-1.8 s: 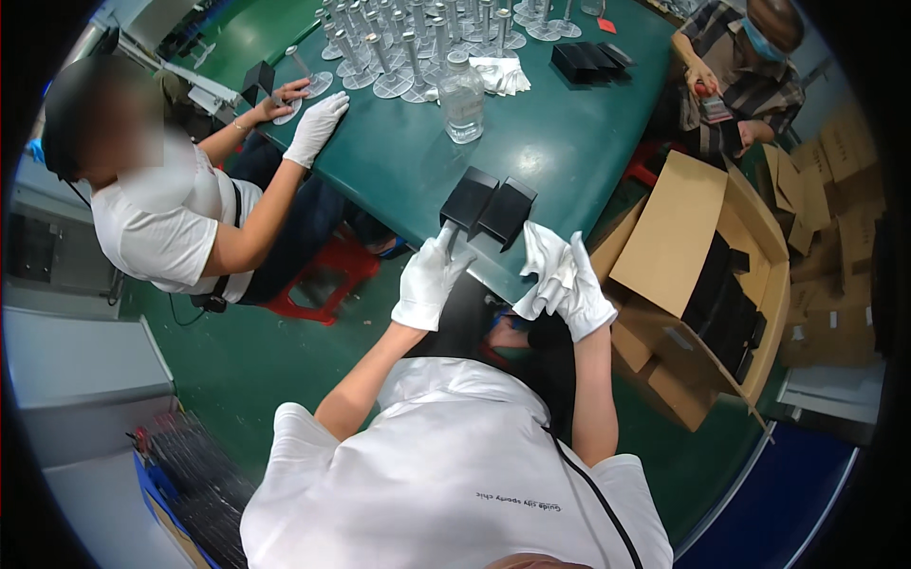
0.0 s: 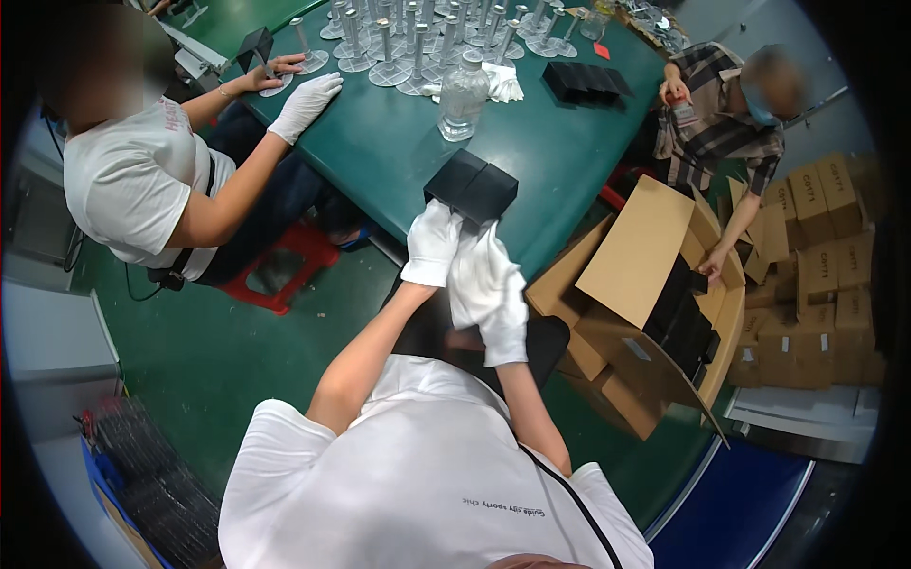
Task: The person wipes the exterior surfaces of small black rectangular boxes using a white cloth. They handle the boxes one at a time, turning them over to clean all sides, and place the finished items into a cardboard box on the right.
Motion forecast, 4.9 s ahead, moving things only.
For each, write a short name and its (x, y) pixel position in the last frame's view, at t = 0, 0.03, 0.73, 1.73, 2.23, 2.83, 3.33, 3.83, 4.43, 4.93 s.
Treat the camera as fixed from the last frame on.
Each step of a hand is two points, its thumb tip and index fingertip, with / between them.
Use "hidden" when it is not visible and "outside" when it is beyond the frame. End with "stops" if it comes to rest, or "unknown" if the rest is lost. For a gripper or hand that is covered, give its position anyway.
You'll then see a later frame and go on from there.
white wiping cloth: (478, 277) (482, 287) (533, 244) (496, 312) (459, 169) (485, 292) (564, 195) (455, 254) (493, 242) (499, 264)
small black rectangular box: (454, 178) (460, 176) (520, 277) (454, 202) (452, 192) (448, 177) stops
small black rectangular box: (488, 195) (493, 197) (524, 322) (491, 218) (502, 213) (502, 213) (520, 249) (528, 241) (528, 241) (470, 196)
left hand: (468, 215)/(459, 209) (464, 213)/(457, 203) (493, 314)/(501, 278) (479, 241)/(463, 247) (419, 212)/(423, 227) (435, 248)/(445, 261) (506, 280)/(509, 275) (488, 275)/(488, 261) (484, 275)/(487, 265) (448, 232)/(455, 228)
right hand: (520, 270)/(504, 250) (534, 268)/(509, 249) (566, 236)/(528, 229) (542, 294)/(503, 292) (437, 210)/(449, 169) (530, 298)/(504, 282) (533, 227)/(547, 200) (471, 271)/(467, 255) (462, 270)/(464, 248) (529, 274)/(510, 260)

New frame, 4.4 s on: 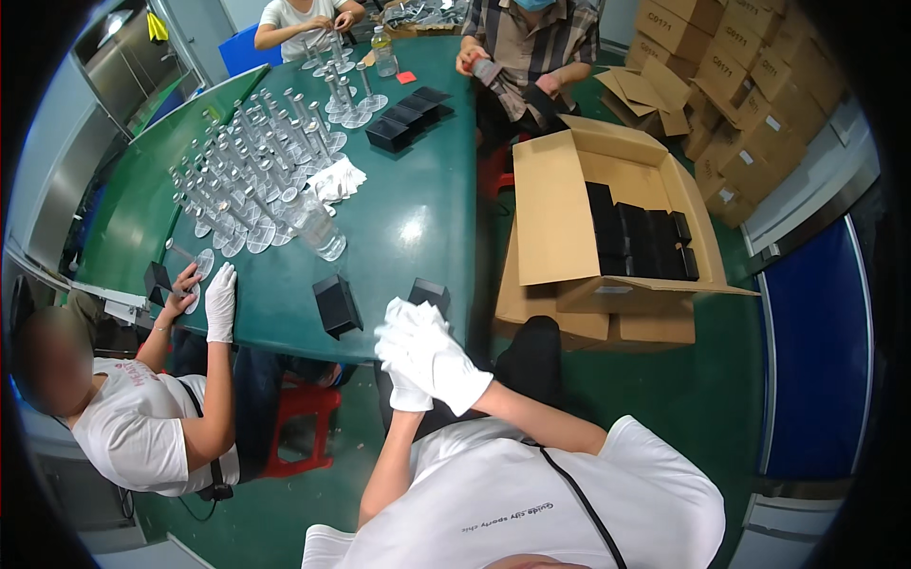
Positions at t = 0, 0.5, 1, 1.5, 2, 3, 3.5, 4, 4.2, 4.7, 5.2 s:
white wiping cloth: (403, 321) (420, 333) (412, 320) (416, 322) (415, 321) (415, 321) (423, 319) (402, 285) (396, 262) (412, 302) (441, 286)
small black rectangular box: (428, 299) (362, 302) (352, 287) (303, 282) stops
small black rectangular box: (383, 137) (383, 137) (383, 137) (383, 137) (359, 145) (375, 123) (367, 195) (376, 310) (381, 304) (383, 291) (404, 305)
small black rectangular box: (396, 125) (396, 125) (396, 125) (396, 125) (396, 125) (405, 120) (400, 190) (402, 282) (404, 320) (395, 280) hidden
left hand: (427, 343)/(424, 334) (373, 335)/(379, 326) (382, 324)/(374, 294) (391, 248)/(391, 237) (359, 148)/(368, 164) (385, 133)/(392, 148) (377, 223)/(376, 235) (401, 336)/(394, 332) (403, 329)/(395, 318) (406, 329)/(400, 327) (419, 335)/(419, 336)
right hand: (396, 359)/(386, 343) (446, 323)/(428, 322) (432, 294)/(409, 289) (429, 298)/(408, 295) (422, 308)/(402, 299) (427, 310)/(411, 307) (451, 297)/(443, 294) (405, 327)/(395, 292) (387, 291)/(384, 259) (415, 353)/(399, 327) (434, 328)/(422, 292)

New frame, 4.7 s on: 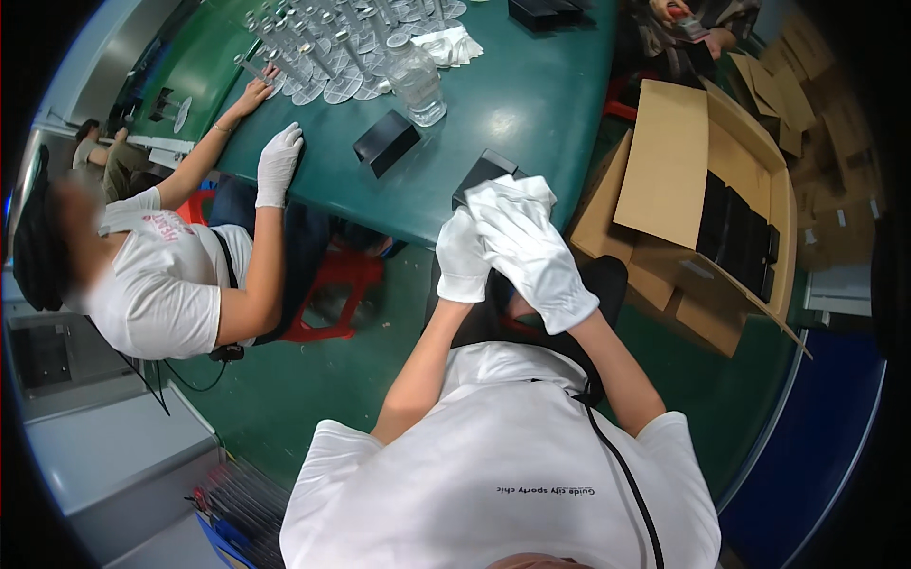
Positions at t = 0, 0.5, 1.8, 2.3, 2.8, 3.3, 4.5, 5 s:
white wiping cloth: (512, 199) (551, 194) (501, 318) (538, 289) (461, 164) (493, 321) (529, 255) (515, 236)
small black rectangular box: (480, 176) (497, 199) (487, 197) (469, 192) (459, 185) (448, 179) (447, 181) (373, 141)
small black rectangular box: (504, 169) hidden (534, 224) (509, 211) (517, 203) (517, 203) (506, 196) (411, 148)
left hand: (489, 225)/(483, 221) (501, 236)/(500, 237) (496, 243)/(495, 230) (465, 210)/(464, 228) (424, 230)/(430, 235) (438, 213)/(456, 212) (510, 235)/(510, 228) (367, 186)/(385, 182)
right hand: (497, 256)/(490, 222) (527, 236)/(530, 193) (509, 297)/(497, 298) (589, 261)/(559, 261) (458, 211)/(454, 158) (520, 296)/(502, 292) (547, 274)/(540, 252) (534, 227)/(519, 212)

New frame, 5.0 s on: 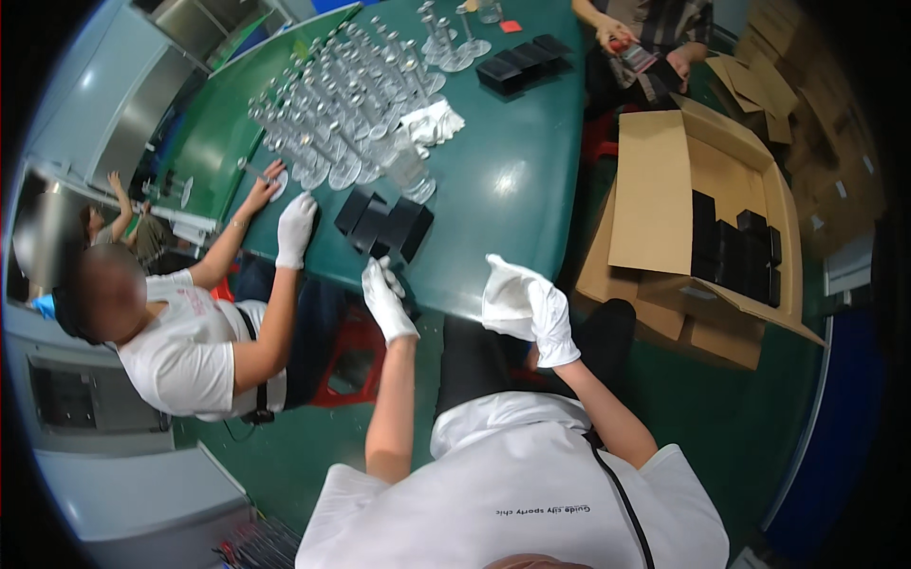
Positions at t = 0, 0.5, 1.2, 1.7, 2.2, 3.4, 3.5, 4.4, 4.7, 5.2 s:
white wiping cloth: (508, 297) (496, 303) (495, 307) (522, 299) (550, 295) (503, 299) (499, 300) (343, 240) (438, 213) (536, 262)
small black rectangular box: (374, 225) (368, 225) hidden hidden hidden hidden hidden hidden (343, 239) (334, 234)
small black rectangular box: (497, 77) (497, 77) (443, 84) (470, 246) stops
small black rectangular box: (515, 67) (515, 67) (478, 82) (502, 232) (494, 259) stops
left hand: (373, 265)/(390, 260) (499, 108)/(510, 104) (451, 87)/(456, 86) (485, 274)/(479, 276) (478, 275)/(465, 266) (470, 296)/(455, 273) (461, 301)/(451, 280) (369, 261)/(334, 234) (367, 253)/(325, 228) (329, 246)/(327, 236)
right hand: (524, 286)/(510, 275) (495, 296)/(497, 280) (488, 298)/(492, 286) (545, 296)/(544, 283) (597, 270)/(562, 263) (527, 268)/(504, 265) (520, 270)/(497, 268) (362, 272)/(334, 254) (440, 193)/(437, 189) (566, 224)/(556, 216)

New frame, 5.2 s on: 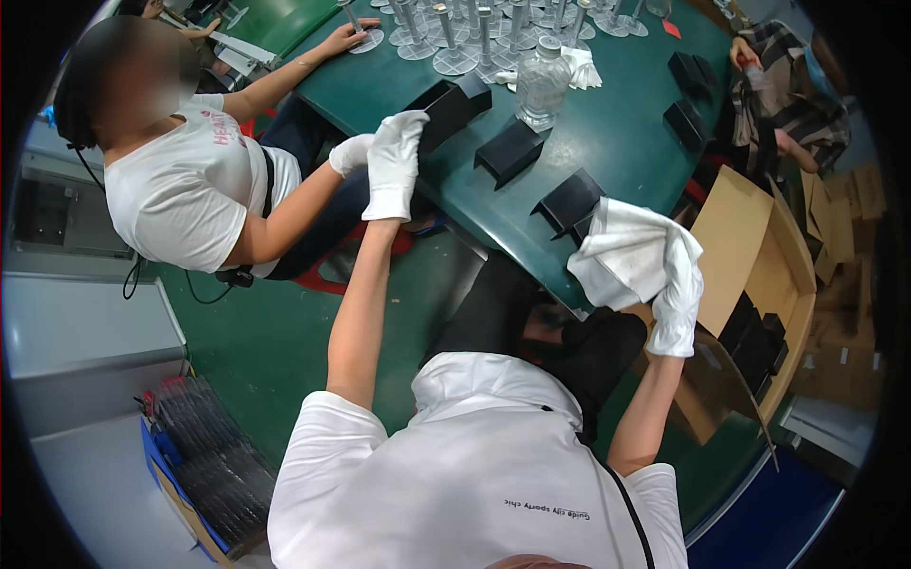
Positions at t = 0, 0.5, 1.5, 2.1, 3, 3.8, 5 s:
white wiping cloth: (626, 255) (658, 191) (540, 344) (614, 247) (647, 216) (684, 224) (584, 205)
small black rectangular box: (470, 97) (499, 186) (454, 121) hidden hidden hidden hidden
clear plastic bottle: (542, 84) (542, 84) (542, 84) (542, 79) (607, 145) (576, 94) (580, 98)
left hand: (420, 124)/(421, 112) (457, 156)/(453, 127) (408, 116)/(397, 112) (568, 94)/(529, 55) (584, 145)/(626, 135) (586, 111)/(567, 63) (564, 237)/(563, 231)
right hand: (676, 239)/(664, 224) (657, 218)/(656, 192) (542, 333)/(533, 323) (671, 249)/(630, 212) (706, 207)/(666, 169) (743, 234)/(710, 188) (553, 257)/(549, 224)

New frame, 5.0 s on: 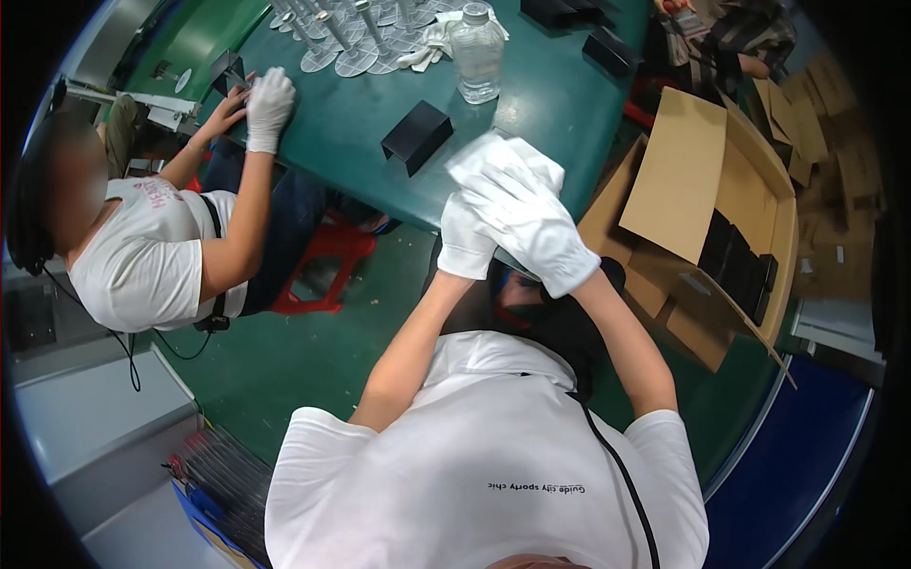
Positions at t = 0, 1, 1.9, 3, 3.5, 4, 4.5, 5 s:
white wiping cloth: (507, 165) (520, 273) (549, 282) (537, 281) (557, 139) (453, 283) (580, 230) (520, 180)
small black rectangular box: hidden (478, 198) (448, 217) (448, 170) (448, 180) (426, 164) (433, 158) hidden
small black rectangular box: hidden (522, 156) (493, 177) (492, 188) (494, 190) (494, 190) (496, 187) hidden
left hand: (501, 202)/(500, 195) (482, 202)/(485, 193) (459, 222)/(459, 212) (478, 214)/(461, 203) (401, 187)/(401, 206) (415, 178)/(419, 187) (505, 239)/(509, 215) (529, 255)/(523, 252)
right hand: (488, 226)/(476, 193) (569, 256)/(542, 248) (599, 269)/(566, 255) (582, 263)/(554, 264) (552, 182)/(566, 139) (458, 266)/(443, 249) (631, 215)/(602, 198) (494, 222)/(493, 188)

